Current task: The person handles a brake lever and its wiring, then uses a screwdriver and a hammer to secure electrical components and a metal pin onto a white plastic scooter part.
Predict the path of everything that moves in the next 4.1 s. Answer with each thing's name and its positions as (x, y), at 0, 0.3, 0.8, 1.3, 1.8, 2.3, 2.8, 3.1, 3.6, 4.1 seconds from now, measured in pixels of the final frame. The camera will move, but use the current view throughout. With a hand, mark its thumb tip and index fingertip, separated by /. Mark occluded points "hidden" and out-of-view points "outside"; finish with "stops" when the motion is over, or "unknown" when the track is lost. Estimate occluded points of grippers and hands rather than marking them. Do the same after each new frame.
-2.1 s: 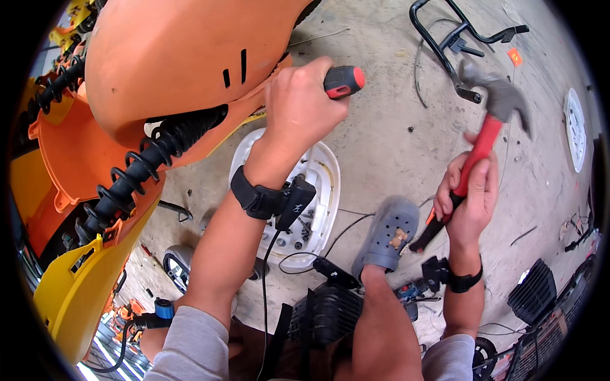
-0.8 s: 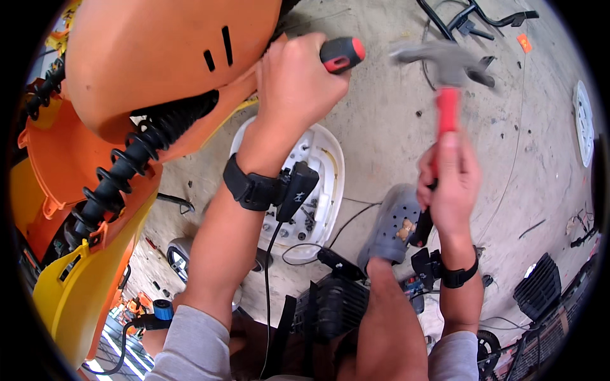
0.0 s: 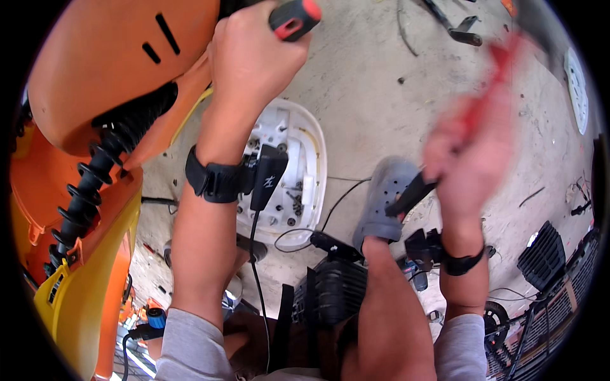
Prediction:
red-handled claw hammer: (481, 103) (497, 99) (441, 78) (464, 76) (459, 100) (438, 104) stops
black and red screwdriver: (265, 33) (263, 36) (258, 38) (260, 41) (263, 45) (248, 54) (253, 50) (269, 49) (258, 52) (256, 96)
left hand: (297, 29)/(278, 28) (291, 31)/(275, 29) (293, 36)/(275, 28) (293, 35)/(273, 32) (296, 41)/(277, 29) (274, 173)/(269, 148) (151, 327)/(133, 319) (176, 301)/(164, 288) (188, 290)/(180, 272) (192, 294)/(182, 272)
right hand: (485, 92)/(440, 89) (486, 90)/(433, 96) (470, 84)/(433, 101) (535, 99)/(485, 134) (452, 109)/(437, 87) (421, 92)/(438, 47) (258, 66)/(282, 33) (274, 63)/(292, 37) (258, 63)/(267, 47) (251, 106)/(268, 104)

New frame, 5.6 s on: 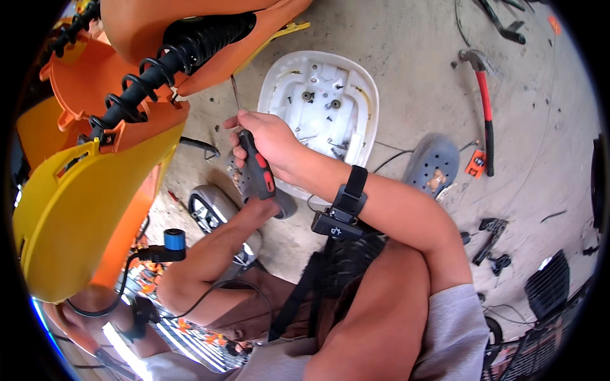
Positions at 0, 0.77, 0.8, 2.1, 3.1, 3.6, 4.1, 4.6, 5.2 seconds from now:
red-handled claw hammer: (485, 100) (485, 100) (485, 100) (485, 100) (485, 100) (485, 100) (485, 100) (483, 96) (433, 122)
black and red screwdriver: (247, 141) (300, 183) (306, 183) (335, 165) (299, 164) stops
left hand: (230, 240)/(225, 221) (306, 202)/(303, 196) (310, 202)/(305, 195) (324, 175)/(313, 169) (309, 162)/(297, 154) (304, 145)/(301, 137) (336, 143)/(330, 147) (317, 146)/(314, 143) (276, 104)/(280, 93)
right hand: (242, 111)/(228, 128) (429, 61)/(413, 60) (455, 69)/(439, 66) (456, 253)/(455, 254) (459, 234)/(460, 233) (460, 234)/(460, 233) (461, 234)/(461, 232) (478, 117)/(495, 111) (449, 143)/(451, 131)

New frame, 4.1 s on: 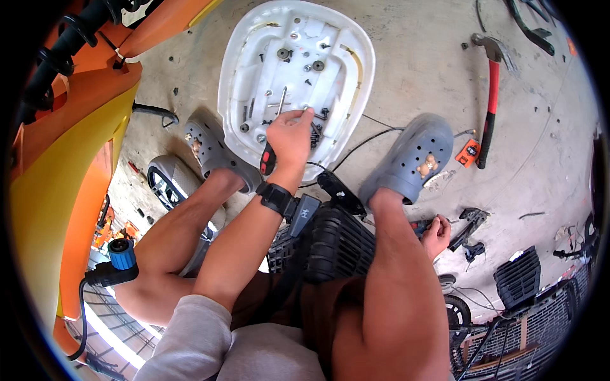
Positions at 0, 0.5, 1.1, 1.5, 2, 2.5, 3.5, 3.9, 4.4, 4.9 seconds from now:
red-handled claw hammer: (493, 92) (493, 89) (450, 114) (369, 102) (340, 108) (284, 98) (275, 70) (271, 84) stops
thin metal pin: hidden hidden (254, 63) (210, 39) (197, 40) stops
left hand: (312, 111)/(305, 114) (292, 114)/(288, 110) (245, 61)/(251, 49) (197, 43)/(210, 35) (183, 39)/(196, 30) stops
right hand: (439, 218)/(439, 216) (478, 105)/(496, 103) (450, 130)/(455, 118) (382, 120)/(382, 106) (361, 126)/(361, 110) (291, 125)/(293, 87) (273, 98)/(284, 65) (278, 102)/(288, 70) (283, 94)/(291, 64) (277, 93)/(285, 61)

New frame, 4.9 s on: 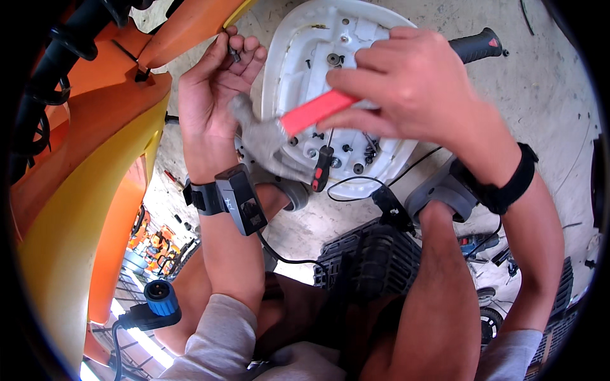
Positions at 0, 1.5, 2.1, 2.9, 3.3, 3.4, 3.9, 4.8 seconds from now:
red-handled claw hammer: (341, 98) (354, 38) (351, 84) (344, 106) (356, 34) (368, 61) (351, 62) (435, 146)
left hand: (216, 41)/(229, 31) (212, 39)/(227, 29) (218, 45)/(254, 44) (216, 42)/(250, 39) (214, 41)/(248, 36) (213, 41)/(249, 37) (215, 40)/(250, 36) (215, 40)/(231, 39)
right hand: (337, 107)/(345, 69) (328, 89)/(374, 61) (349, 107)/(359, 68) (335, 112)/(364, 79) (331, 78)/(363, 46) (348, 87)/(385, 58) (343, 101)/(356, 62) (421, 162)/(441, 136)

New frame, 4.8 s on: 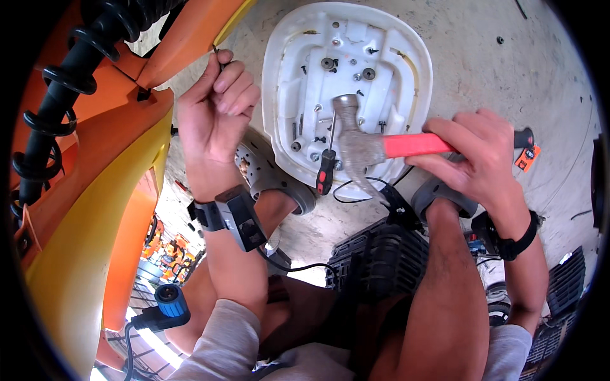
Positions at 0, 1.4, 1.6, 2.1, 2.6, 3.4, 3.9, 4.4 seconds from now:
red-handled claw hammer: (429, 144) (506, 124) (509, 112) (513, 82) stops
black and red screwdriver: (328, 156) (328, 156) (328, 156) (328, 156) (328, 154) (312, 90) (296, 92) (280, 92)
thin metal pin: (218, 59) (201, 63) (203, 63) (206, 61) (211, 61) (212, 57) stops
left hand: (208, 56)/(222, 55) (206, 66)/(203, 66) (206, 66)/(205, 64) (208, 66)/(207, 60) stops
right hand: (420, 160)/(437, 133) (500, 129)/(509, 124) (504, 115)/(508, 111) (519, 79)/(531, 74) (324, 160)/(341, 154) (320, 97)/(311, 78) (304, 71)/(285, 77) (304, 75)/(292, 105)

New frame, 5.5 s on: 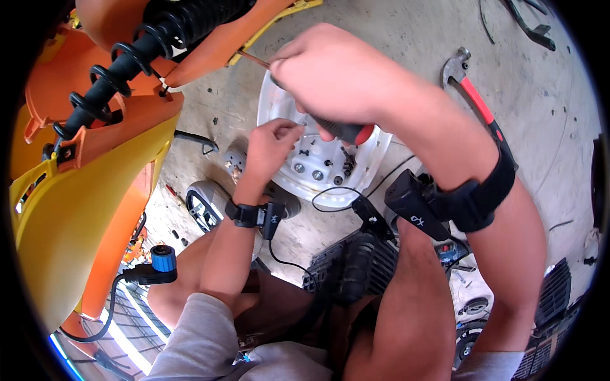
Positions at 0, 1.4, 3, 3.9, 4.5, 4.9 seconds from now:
black and red screwdriver: (284, 78) (289, 95) stops
thin metal pin: hidden hidden (220, 87) (307, 147) (294, 139) (280, 130)
left hand: (297, 125)/(287, 124) (233, 61)/(244, 54) (226, 89)/(227, 90) (321, 147)/(315, 137) (314, 146)/(313, 138) (274, 115)/(262, 105)
right hand: (279, 80)/(281, 86) (294, 84)/(281, 91) (289, 78)/(275, 79) (296, 74)/(285, 90) (288, 74)/(279, 103) (294, 73)/(284, 87)

